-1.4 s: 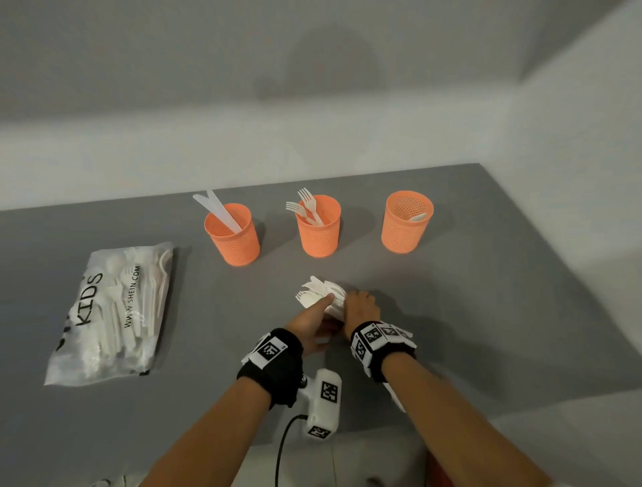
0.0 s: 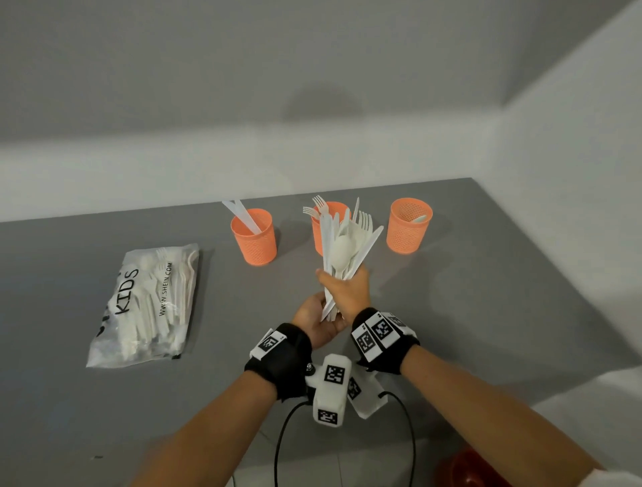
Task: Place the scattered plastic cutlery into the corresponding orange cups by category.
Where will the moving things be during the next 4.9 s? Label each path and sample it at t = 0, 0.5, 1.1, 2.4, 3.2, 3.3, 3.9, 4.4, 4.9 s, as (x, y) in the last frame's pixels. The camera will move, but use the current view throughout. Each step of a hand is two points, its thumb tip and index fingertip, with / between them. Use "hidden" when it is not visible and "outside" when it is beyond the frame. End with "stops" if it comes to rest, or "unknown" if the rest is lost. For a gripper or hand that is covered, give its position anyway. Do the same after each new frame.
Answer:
bunch of white plastic cutlery: (343, 256) (333, 262) (358, 246) (354, 245) (348, 250) (352, 249) (347, 250) (350, 245) (350, 241)
bunch of white plastic knives: hidden hidden hidden (305, 203) (317, 225) (307, 221) (312, 218) (307, 213) (312, 203)
left hand: (333, 289)/(349, 286) (320, 281)/(333, 307) (333, 247)/(330, 241) (309, 205)/(308, 212) (322, 229)/(330, 240) (308, 222)/(320, 236) (323, 223)/(326, 234) (311, 213)/(323, 228) (328, 211)/(325, 220)
right hand: (318, 270)/(329, 255) (304, 278)/(310, 277) (342, 266)/(344, 249) (345, 254)/(332, 251) (338, 262)/(328, 261) (337, 260)/(330, 257) (339, 261)/(325, 260) (336, 255)/(321, 253) (339, 250)/(324, 246)

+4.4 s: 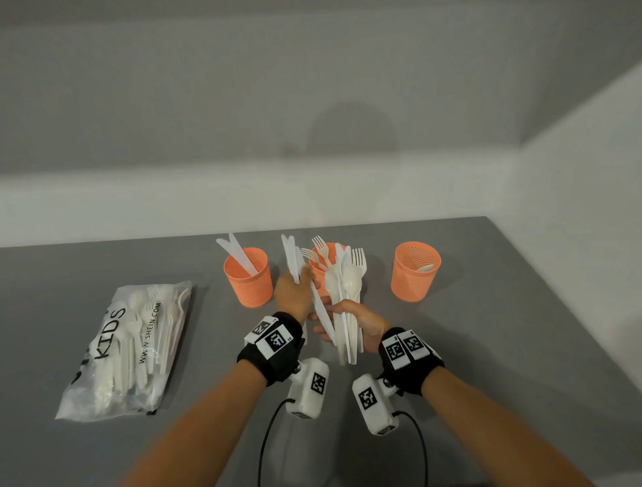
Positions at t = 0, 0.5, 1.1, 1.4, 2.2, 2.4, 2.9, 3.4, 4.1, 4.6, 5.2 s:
bunch of white plastic cutlery: (346, 296) (346, 292) (340, 292) (339, 289) (344, 277) (342, 278) (320, 284) (317, 279) (327, 292) stops
bunch of white plastic knives: (295, 267) (300, 257) (287, 253) (292, 266) (219, 193) (235, 221) (237, 246) stops
bunch of white plastic knives: hidden hidden hidden hidden hidden hidden hidden hidden (290, 226) (297, 241) (298, 244)
left hand: (304, 262)/(317, 278) (323, 259)/(318, 271) (303, 250)/(308, 263) (319, 268)/(317, 279) (242, 196)/(236, 219) (252, 223)/(248, 235) (310, 253)/(301, 251) (332, 270)/(326, 268) (277, 205)/(280, 210) (317, 242)/(314, 248) (314, 246)/(310, 252)
right hand: (328, 310)/(313, 304) (333, 304)/(317, 298) (324, 289)/(323, 299) (320, 284)/(315, 293) (323, 282)/(331, 289) (323, 281)/(334, 293) (296, 292)/(309, 302) (300, 308)/(299, 306) (310, 299)/(315, 301) (312, 296)/(319, 304) (317, 295)/(316, 301)

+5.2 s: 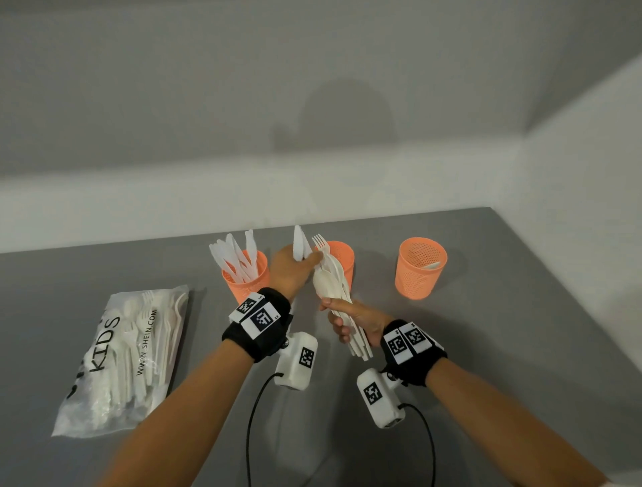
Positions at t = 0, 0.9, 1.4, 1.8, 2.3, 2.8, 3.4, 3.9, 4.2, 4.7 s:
bunch of white plastic cutlery: (336, 296) (337, 299) (332, 297) (329, 300) (338, 287) (339, 288) (316, 288) (326, 303) (332, 304) (332, 305)
bunch of white plastic knives: (300, 247) (297, 251) (293, 246) (261, 236) (204, 195) (244, 247) hidden hidden hidden hidden
bunch of white plastic forks: hidden hidden hidden hidden hidden hidden hidden (288, 264) (251, 244) (297, 253)
left hand: (317, 248)/(313, 255) (320, 261)/(316, 266) (301, 246)/(305, 252) (266, 223)/(283, 236) (217, 175)/(218, 208) (237, 228)/(236, 228) (334, 276)/(317, 278) (291, 260)/(309, 278) (262, 227)/(277, 235) (307, 249)/(304, 256)
right hand: (321, 300)/(321, 308) (324, 301)/(321, 311) (325, 293)/(315, 309) (319, 295)/(315, 312) (323, 293)/(335, 301) (323, 293)/(328, 304) (313, 309)/(312, 297) (307, 315)/(314, 306) (316, 314)/(325, 318) (315, 316)/(327, 323)

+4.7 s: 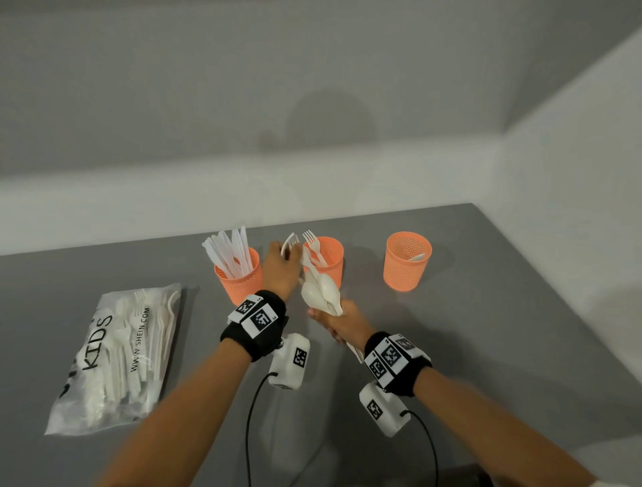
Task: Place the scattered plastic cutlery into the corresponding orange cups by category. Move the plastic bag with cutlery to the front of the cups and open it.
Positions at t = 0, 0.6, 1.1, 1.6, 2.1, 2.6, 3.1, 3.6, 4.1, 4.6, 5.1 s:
bunch of white plastic cutlery: (324, 296) (334, 298) (325, 297) (329, 294) (385, 271) (438, 200) (407, 235) stops
bunch of white plastic forks: (289, 246) (252, 238) (294, 258) (291, 266) (292, 254) (302, 204) (325, 238) (329, 245) stops
left hand: (298, 243)/(295, 249) (240, 206)/(249, 213) (307, 259)/(299, 272) (317, 260)/(318, 265) (300, 228)/(301, 245) (310, 185)/(317, 203) (329, 235)/(332, 229) (305, 220)/(312, 213) unknown
right hand: (308, 307)/(320, 314) (321, 309)/(324, 315) (315, 310)/(322, 315) (319, 299)/(315, 315) (375, 279)/(378, 291) (425, 194)/(425, 210) (412, 224)/(422, 209) (378, 240)/(369, 233) unknown

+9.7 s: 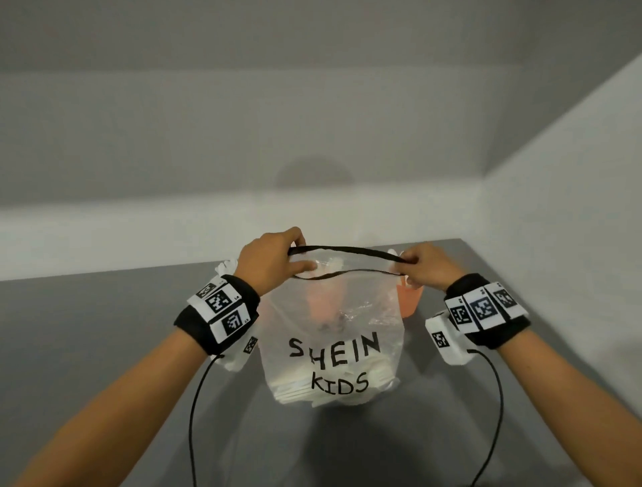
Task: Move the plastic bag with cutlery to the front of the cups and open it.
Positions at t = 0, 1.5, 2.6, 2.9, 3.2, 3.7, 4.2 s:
translucent SHEIN KIDS bag of cutlery: (333, 329) (337, 365) (344, 371) (350, 371) (354, 377) (346, 384) (350, 391)
left hand: (317, 258)/(301, 245) (299, 328)/(299, 327) (298, 332)/(315, 349) (302, 321)/(316, 337) (330, 364)/(313, 348) (337, 414)/(330, 446) (340, 339)/(348, 305)
right hand: (391, 266)/(392, 270) (358, 381)/(361, 383) (393, 334)/(388, 347) (399, 324)/(377, 337) (371, 356)/(390, 350) (364, 334)/(373, 312) (373, 407)/(388, 423)

